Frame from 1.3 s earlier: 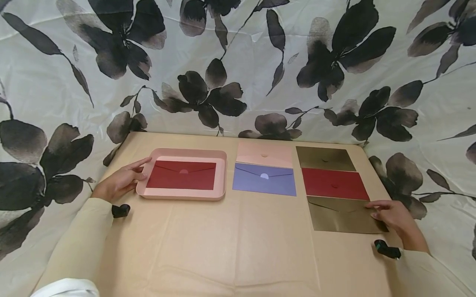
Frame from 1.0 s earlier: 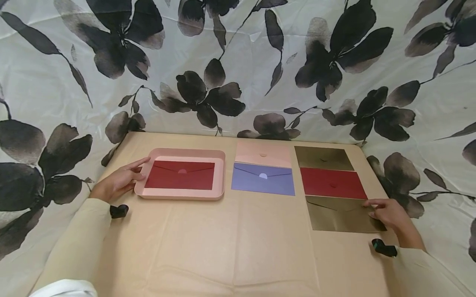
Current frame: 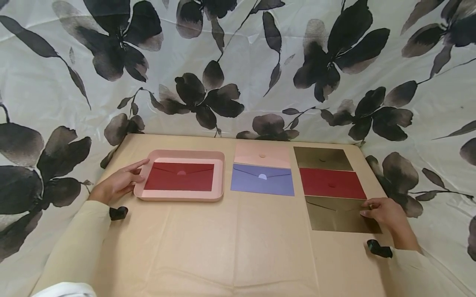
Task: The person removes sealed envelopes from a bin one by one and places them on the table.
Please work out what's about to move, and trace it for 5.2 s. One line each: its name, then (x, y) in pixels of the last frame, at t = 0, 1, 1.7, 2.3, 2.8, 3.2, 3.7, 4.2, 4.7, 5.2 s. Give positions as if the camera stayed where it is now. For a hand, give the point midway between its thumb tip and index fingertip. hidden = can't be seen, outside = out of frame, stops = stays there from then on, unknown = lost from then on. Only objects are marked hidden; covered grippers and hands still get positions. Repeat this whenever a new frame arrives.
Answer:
right hand: (364, 210) (327, 194) (296, 191) (265, 188) (240, 187) (219, 178) (203, 170) (205, 165) stops

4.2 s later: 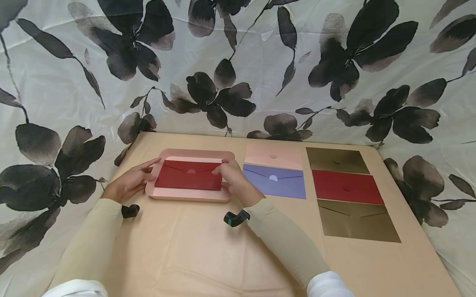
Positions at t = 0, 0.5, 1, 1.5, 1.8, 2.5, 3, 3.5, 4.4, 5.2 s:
dark red envelope with pale seal: (190, 175) (190, 175) (191, 172) (190, 170) (191, 171) (198, 171) (205, 172) (209, 174) (217, 176) (229, 181)
right hand: (215, 166) (215, 165) (214, 164) (210, 161) (213, 165) (225, 165) (231, 167) (236, 168) (244, 171) (257, 177)

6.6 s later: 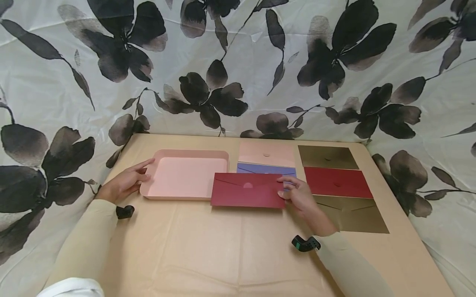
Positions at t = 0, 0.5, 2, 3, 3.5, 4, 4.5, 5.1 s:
dark red envelope with pale seal: (248, 191) (255, 194) (268, 205) (268, 209) stops
right hand: (276, 187) (284, 191) (296, 201) (297, 205) (296, 208) stops

